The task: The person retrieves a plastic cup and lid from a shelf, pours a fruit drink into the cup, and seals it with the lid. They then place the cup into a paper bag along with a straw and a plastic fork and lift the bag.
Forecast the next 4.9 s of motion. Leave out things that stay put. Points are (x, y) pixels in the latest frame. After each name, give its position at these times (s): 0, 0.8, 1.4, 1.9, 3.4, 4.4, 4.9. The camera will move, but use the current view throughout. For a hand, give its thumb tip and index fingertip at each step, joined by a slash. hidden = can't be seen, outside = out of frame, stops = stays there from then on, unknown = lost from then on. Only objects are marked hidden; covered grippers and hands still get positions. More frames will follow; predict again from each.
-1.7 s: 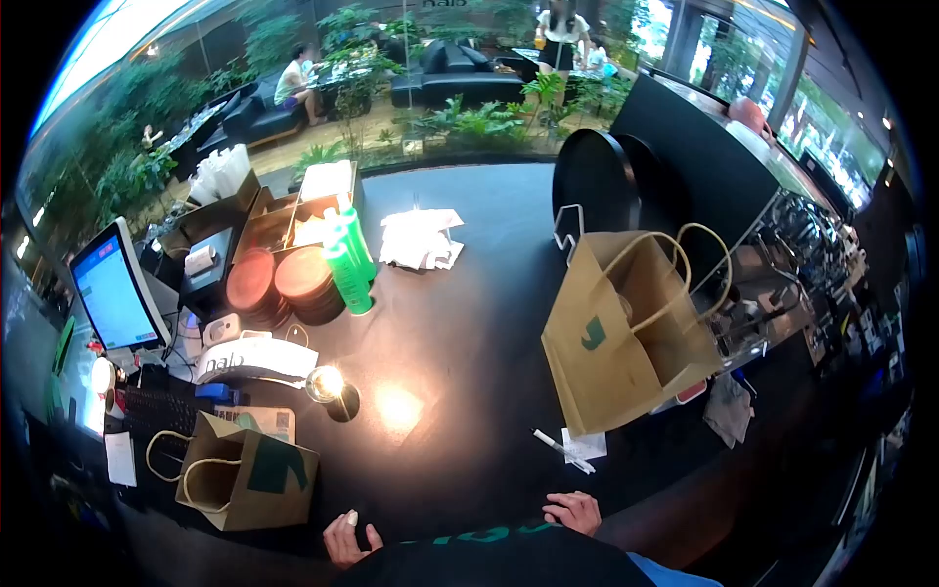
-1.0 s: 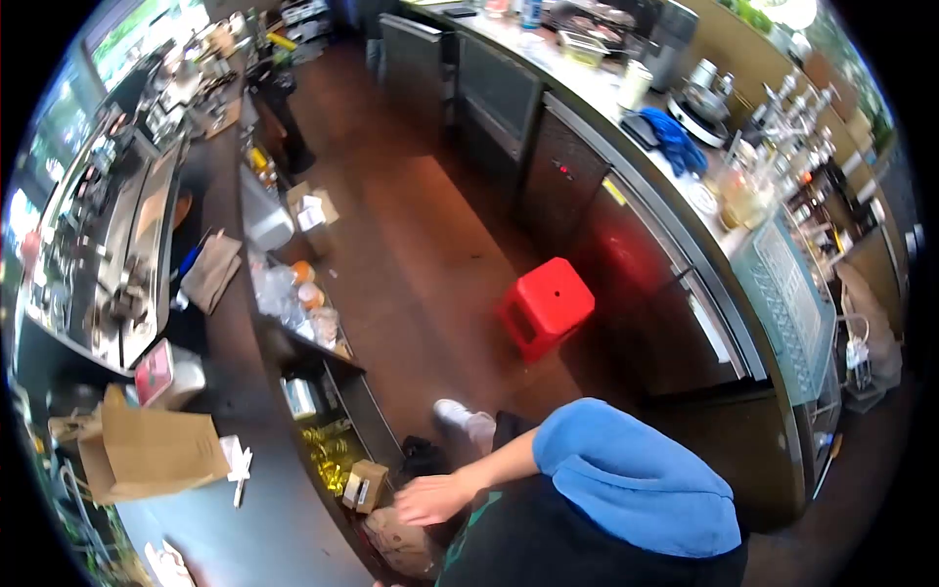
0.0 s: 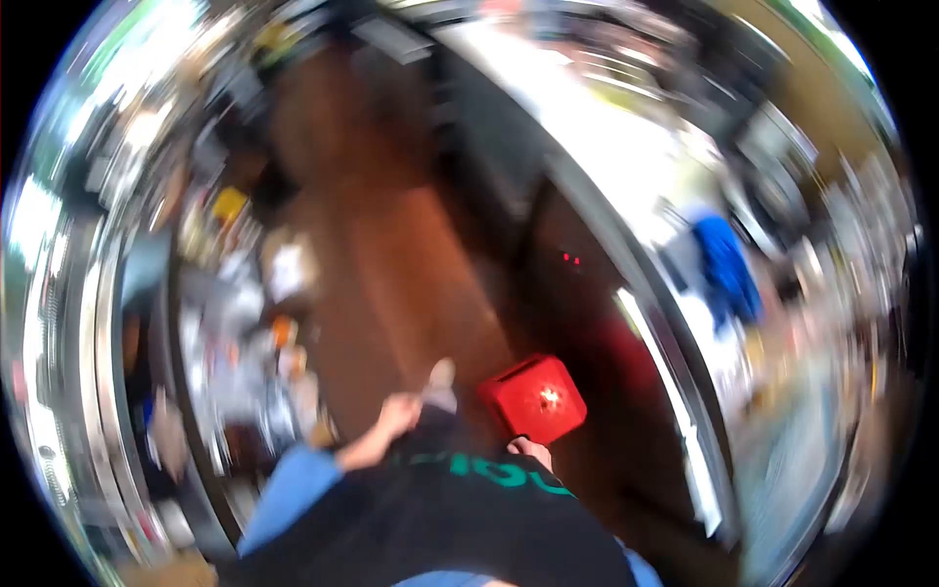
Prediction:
clear plastic sleeve of cups: (238, 383) (238, 383) (238, 383) (238, 381) (242, 362) (241, 366) (249, 379)
left hand: (418, 402)/(421, 414) (373, 498)/(374, 501) (293, 412)/(293, 421) (261, 389)/(261, 396) (270, 372)/(281, 381) (267, 386)/(273, 395) (253, 420)/(262, 425)
right hand: (509, 446)/(514, 447) (513, 382)/(518, 382) (459, 398)/(465, 399) (428, 424)/(434, 430) (277, 372)/(277, 371) (275, 380)/(279, 380) (283, 375)/(282, 380)

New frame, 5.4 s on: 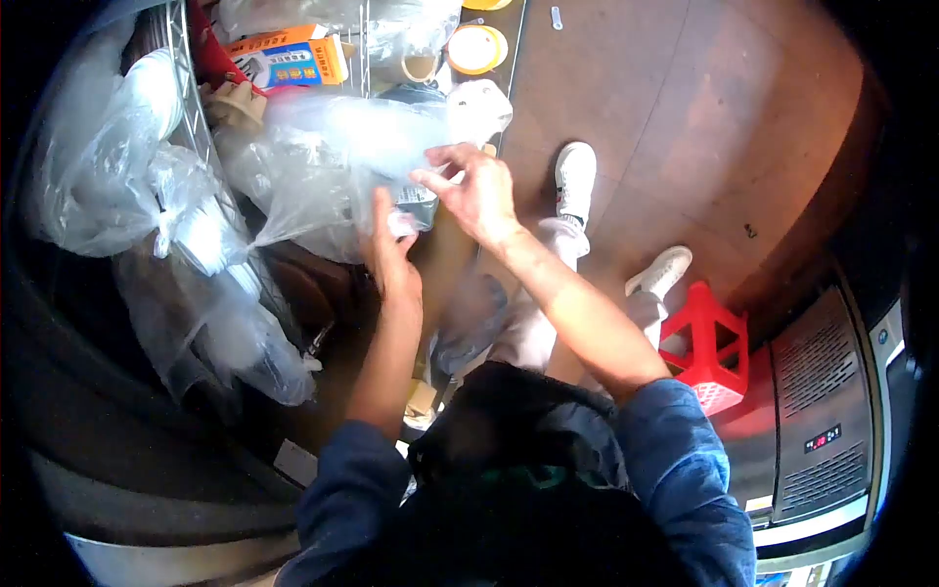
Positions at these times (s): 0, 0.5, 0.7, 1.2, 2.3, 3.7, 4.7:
clear plastic cup: hidden hidden hidden (647, 390) (354, 530) stops
long dark stirring straw: hidden hidden hidden hidden (276, 465) (279, 503) hidden
clear plastic sleeve of cups: (359, 147) (357, 153) (358, 154) (385, 152) stops
left hand: (378, 194)/(378, 197) (395, 184)/(390, 177) (399, 189)/(359, 188) (589, 446)/(552, 366) (361, 534)/(352, 529) (362, 529)/(347, 522) (385, 515)/(375, 511)
right hand: (425, 171)/(434, 161) (408, 191)/(411, 187) (407, 199)/(411, 196) (660, 429)/(666, 429) (266, 468)/(265, 460) (274, 514)/(272, 505) (276, 542)/(271, 541)

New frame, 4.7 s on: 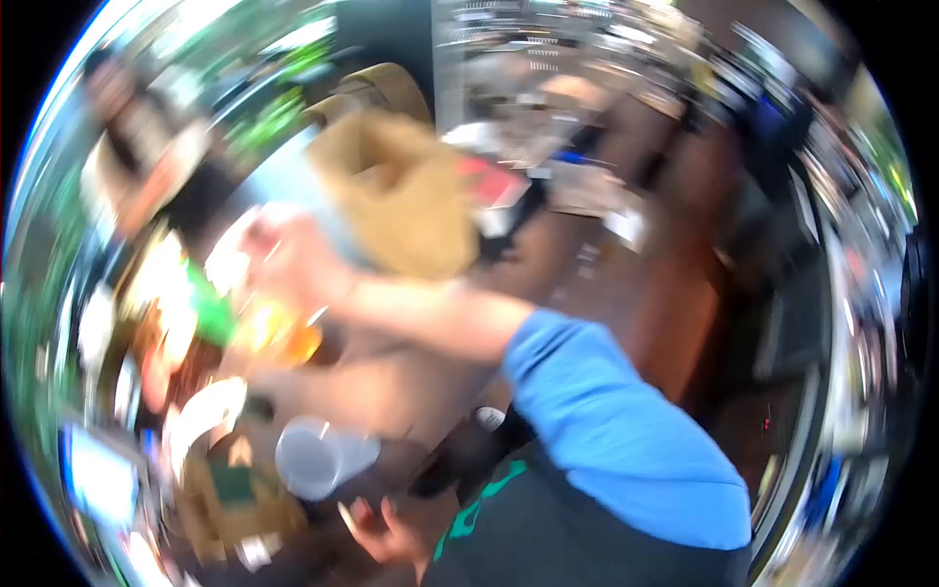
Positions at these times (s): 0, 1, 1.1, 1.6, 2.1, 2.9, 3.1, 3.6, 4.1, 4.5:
clear plastic cup: (323, 456) (323, 456) (323, 456) (323, 456) (323, 456) (323, 456) (323, 456) (323, 456) (347, 447) (323, 429)
glass pitcher with handle: (276, 332) (276, 332) (276, 332) (276, 332) (276, 332) (276, 332) (276, 332) (280, 341) (303, 334) (311, 376)
long dark stirring straw: hidden (834, 233) (836, 232) (824, 206) hidden hidden hidden hidden hidden hidden
left hand: (397, 500)/(363, 498) (579, 352)/(573, 354) (587, 340)/(581, 343) (687, 227)/(683, 227) (720, 312)/(718, 319) (701, 445)/(697, 446) (658, 487)/(650, 503) (459, 521)/(388, 570) (395, 467)/(323, 462) (356, 450)/(301, 451)
right hand: (254, 256)/(257, 240) (846, 252)/(844, 254) (846, 247)/(844, 250) (826, 209)/(827, 209) (778, 189)/(778, 190) (784, 397)/(771, 404) (534, 379)/(521, 383) (284, 296)/(298, 310) (321, 277)/(327, 289) (305, 286)/(312, 296)

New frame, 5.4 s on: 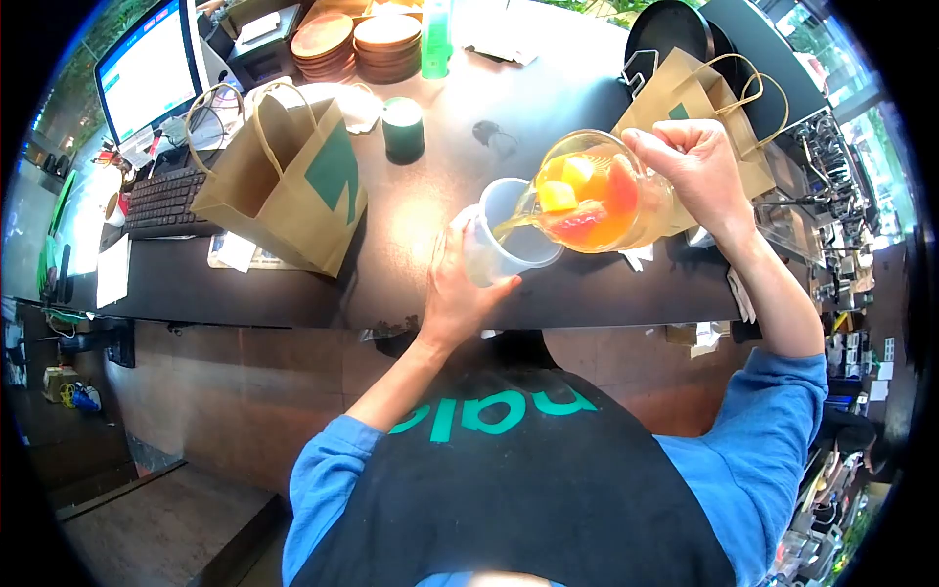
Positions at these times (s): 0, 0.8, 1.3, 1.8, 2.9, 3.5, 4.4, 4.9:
clear plastic cup: (509, 230) (523, 234) (526, 235) (528, 239) (526, 243) (509, 239) (495, 238) (488, 237)
glass pitcher with handle: (602, 192) (606, 196) (604, 197) (594, 196) (571, 207) (591, 191) outside hidden
left hand: (514, 279)/(475, 211) (528, 282)/(491, 216) (525, 281)/(488, 216) (531, 281)/(496, 215) (534, 278)/(498, 217) (526, 281)/(487, 221) (493, 448)/(514, 411) (473, 547)/(493, 530)
right hand: (627, 136)/(662, 179) (619, 144)/(670, 168) (610, 142)/(652, 168) (599, 152)/(653, 167) (554, 183)/(564, 182) (610, 142)/(639, 162) outside outside

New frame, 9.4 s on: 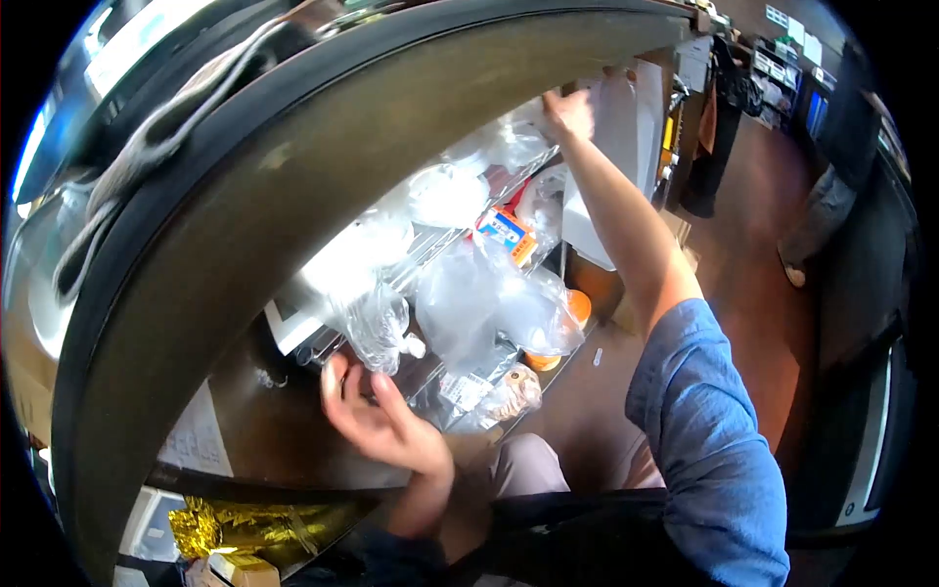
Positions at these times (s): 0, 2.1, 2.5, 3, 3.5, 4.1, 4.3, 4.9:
small clear lid stopper: hidden (594, 461) (594, 461) (626, 397) (594, 388) (586, 401) (587, 407) (589, 408)
small clear lid stopper: hidden (603, 331) (603, 331) (603, 331) (603, 331) (598, 339) (597, 349) hidden

